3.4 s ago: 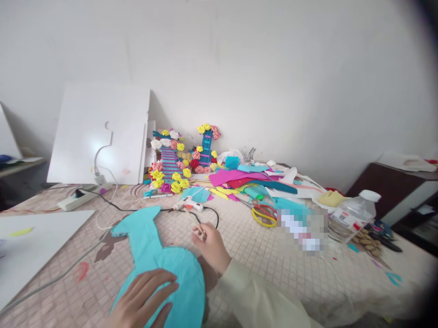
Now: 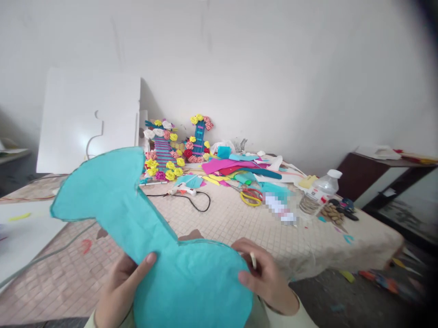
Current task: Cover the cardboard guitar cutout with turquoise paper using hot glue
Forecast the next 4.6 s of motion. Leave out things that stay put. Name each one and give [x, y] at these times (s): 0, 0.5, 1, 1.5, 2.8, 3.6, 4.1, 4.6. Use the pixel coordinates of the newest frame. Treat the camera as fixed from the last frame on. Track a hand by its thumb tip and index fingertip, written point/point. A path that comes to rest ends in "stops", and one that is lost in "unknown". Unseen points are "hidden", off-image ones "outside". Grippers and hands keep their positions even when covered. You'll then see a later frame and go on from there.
turquoise paper-covered guitar cutout: [161, 251] [173, 245] [164, 243] [163, 237] [189, 259] [175, 265] [175, 261] [178, 257]
thin wooden stick: [254, 261] [218, 285] [232, 292] [244, 288] [216, 238] [187, 254] [177, 220] [179, 213]
left hand: [156, 251]/[154, 252] [177, 255]/[175, 248] [175, 262]/[174, 254] [173, 257]/[171, 252] unknown
right hand: [238, 276]/[229, 258] [217, 298]/[201, 254] [227, 301]/[203, 256] [233, 308]/[208, 258] [197, 262]/[199, 258] [175, 268]/[177, 261] [163, 234]/[166, 233] [163, 231]/[169, 227]

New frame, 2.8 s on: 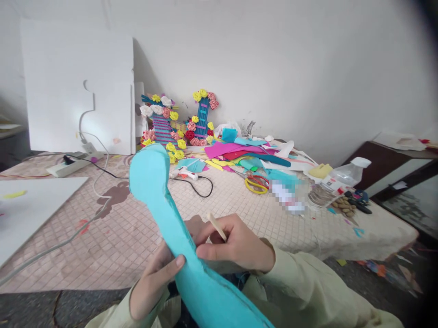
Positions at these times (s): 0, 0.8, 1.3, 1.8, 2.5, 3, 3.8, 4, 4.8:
turquoise paper-covered guitar cutout: [186, 253] [172, 255] [171, 251] [175, 249] [179, 244] [178, 246] [179, 250] stops
thin wooden stick: [219, 231] [185, 244] [174, 208] [177, 200] [180, 195] [180, 204] [184, 220] [188, 212] [188, 214]
right hand: [196, 258]/[198, 252] [171, 260]/[174, 252] [157, 224]/[161, 222] [157, 219]/[165, 215] [158, 212]/[170, 210] [163, 221]/[170, 214] [167, 241]/[177, 232] [170, 238]/[183, 230] [167, 229]/[180, 227]

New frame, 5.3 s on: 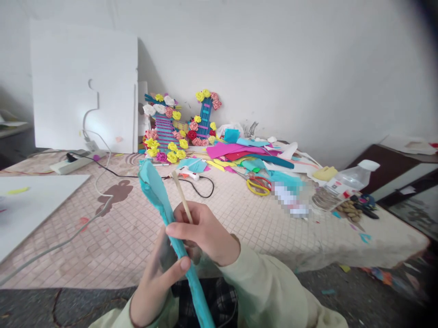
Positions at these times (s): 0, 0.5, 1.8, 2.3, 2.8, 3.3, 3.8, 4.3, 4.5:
turquoise paper-covered guitar cutout: [181, 251] [180, 248] [184, 250] [184, 251] [182, 250] [183, 249] [181, 249] [171, 249] [160, 245]
thin wooden stick: [185, 206] [191, 201] [192, 199] [191, 196] [192, 203] [189, 201] [187, 213] [192, 200] [206, 187]
left hand: [186, 252]/[187, 234] [188, 252]/[188, 224] [192, 254]/[187, 228] [193, 254]/[191, 235] [189, 254]/[184, 220] [192, 252]/[184, 216] [167, 239]/[173, 212] [166, 232]/[165, 213] [155, 229]/[155, 218]
right hand: [164, 230]/[184, 228] [165, 220]/[187, 217] [162, 223]/[183, 213] [165, 220]/[182, 214] [168, 222]/[177, 220] [169, 213]/[179, 217] [173, 226]/[178, 220] [181, 211]/[182, 214] [203, 192]/[204, 194]

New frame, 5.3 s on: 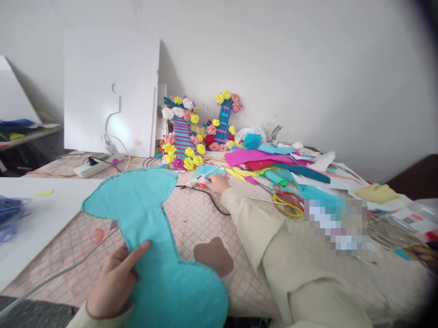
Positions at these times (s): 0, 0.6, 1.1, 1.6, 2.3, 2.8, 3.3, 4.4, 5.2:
turquoise paper-covered guitar cutout: [156, 251] [172, 229] [202, 219] [204, 221] [203, 222] [204, 223] [203, 222] stops
white hot glue gun: [202, 181] [239, 156] [273, 171] [257, 186] stops
left hand: [154, 246]/[147, 238] [171, 218]/[170, 209] [205, 199]/[205, 195] [207, 205]/[208, 203] [206, 205]/[208, 203] stops
right hand: [207, 182]/[208, 178] [236, 170]/[238, 169] [259, 183]/[258, 186] [246, 202]/[247, 202] [244, 204]/[247, 205] [245, 203]/[244, 201] [246, 201]/[248, 203] [245, 202]/[247, 205] [244, 205]/[245, 205]

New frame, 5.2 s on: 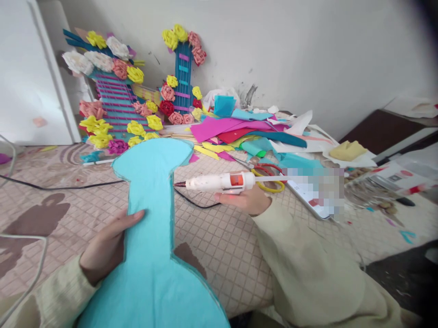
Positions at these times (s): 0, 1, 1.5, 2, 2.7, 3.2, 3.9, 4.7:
white hot glue gun: [220, 182] [217, 191] [216, 194] [214, 196] [210, 203] [213, 202] [214, 205] [214, 211]
left hand: [154, 216]/[158, 203] [149, 217]/[156, 201] [147, 212]/[153, 197] [142, 211]/[151, 196] unknown
right hand: [213, 197]/[215, 197] [214, 204]/[222, 206] [214, 208]/[219, 208] [215, 210]/[226, 210] [216, 216]/[226, 213] [218, 209]/[230, 213] [218, 217]/[229, 214] [219, 221]/[231, 218]

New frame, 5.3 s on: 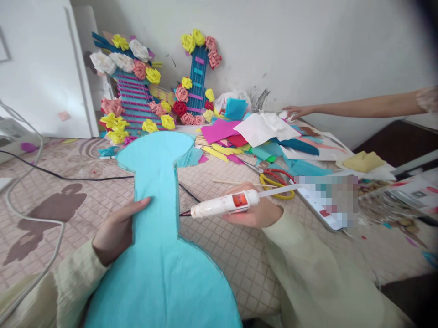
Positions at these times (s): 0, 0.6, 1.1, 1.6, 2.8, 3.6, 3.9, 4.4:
turquoise paper-covered guitar cutout: [156, 228] [116, 224] [83, 252] [34, 293] [175, 295] [165, 300] stops
thin wooden stick: [241, 183] [241, 183] [241, 183] [173, 168] [221, 216] [216, 234] [216, 236] [209, 241]
white hot glue gun: [225, 204] [212, 163] [108, 164] [91, 173] stops
left hand: [155, 203]/[162, 199] [90, 200]/[103, 183] unknown
right hand: [225, 217]/[238, 217] [206, 179]/[209, 179] [83, 162]/[87, 158] [176, 176]/[179, 171] [236, 245]/[229, 240] [245, 243]/[228, 244] [247, 245]/[227, 246] [254, 262]/[230, 258]

